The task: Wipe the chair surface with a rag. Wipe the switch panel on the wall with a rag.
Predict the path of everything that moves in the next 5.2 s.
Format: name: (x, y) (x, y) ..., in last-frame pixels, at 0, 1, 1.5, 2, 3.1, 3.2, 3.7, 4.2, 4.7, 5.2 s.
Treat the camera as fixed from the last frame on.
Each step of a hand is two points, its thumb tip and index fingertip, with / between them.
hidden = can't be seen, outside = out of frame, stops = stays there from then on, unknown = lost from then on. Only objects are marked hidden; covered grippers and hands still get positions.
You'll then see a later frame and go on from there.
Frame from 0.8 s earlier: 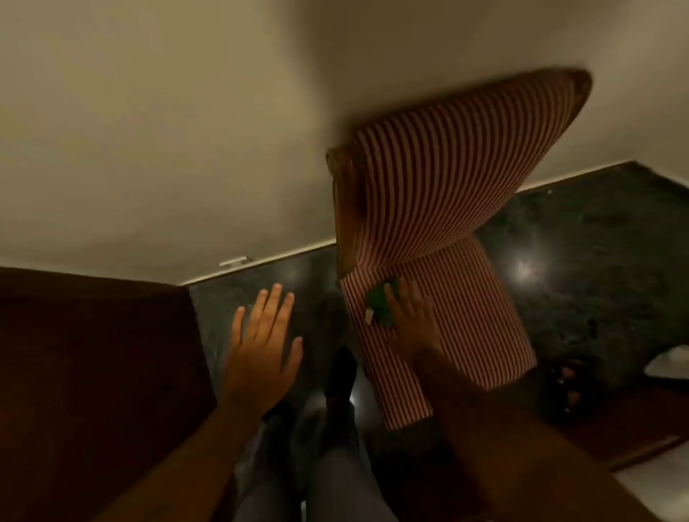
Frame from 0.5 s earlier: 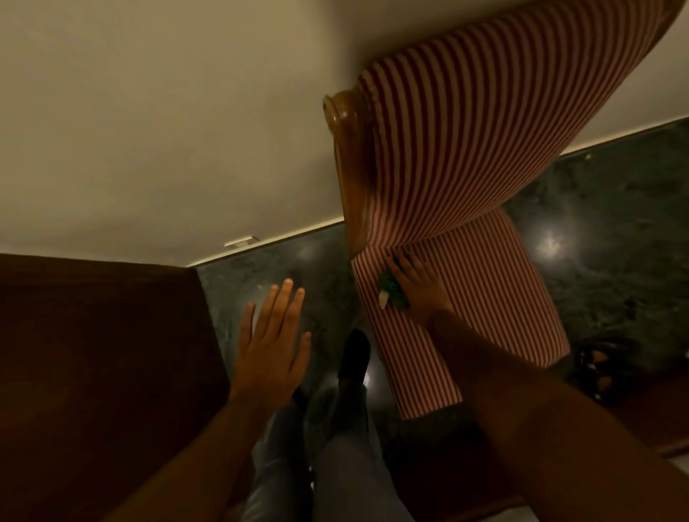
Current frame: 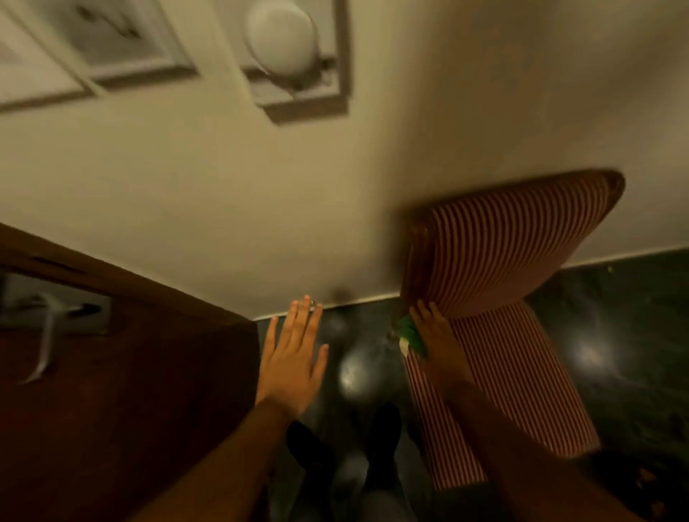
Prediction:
green rag with white tag: (413, 334) (122, 85) (94, 72) (138, 70) (63, 66) (81, 88) (76, 115) (126, 80) (162, 68) (113, 111)
right hand: (418, 343)/(415, 307) (141, 120)/outside (90, 82)/outside (126, 83)/outside (45, 63)/outside (73, 86)/(73, 13) (87, 128)/(47, 38) (111, 70)/(142, 11) (160, 69)/outside (102, 109)/(117, 43)

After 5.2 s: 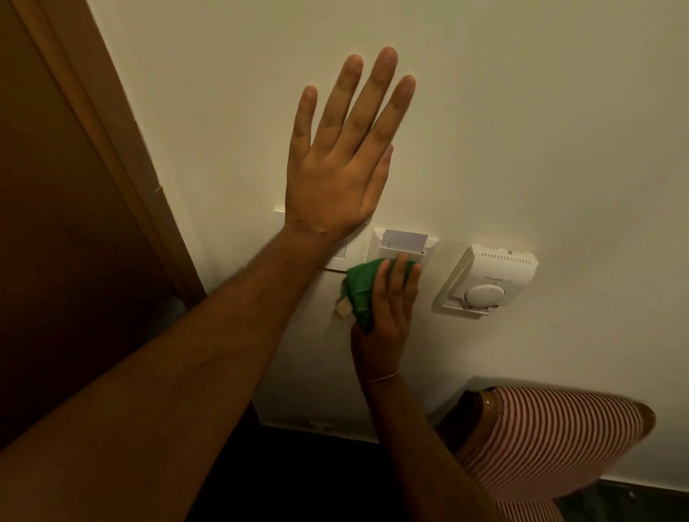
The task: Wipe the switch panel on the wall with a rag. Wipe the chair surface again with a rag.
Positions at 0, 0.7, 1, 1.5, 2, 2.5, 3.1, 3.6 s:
green rag with white tag: (370, 288) (390, 296) (354, 285) (369, 262) (518, 158) (535, 417) outside outside
left hand: (374, 139)/(384, 76) (372, 135)/(377, 71) (377, 137)/(377, 78) (378, 141)/(392, 72) (376, 129)/(364, 17) (469, 418)/(465, 363) (460, 520)/(446, 473) outside/(430, 498)
right hand: (365, 286)/(391, 261) (390, 293)/(414, 270) (350, 279)/(372, 253) (367, 263)/(392, 224) (527, 196)/(565, 89) (533, 439)/(548, 388) outside/(492, 507) outside/(472, 508)

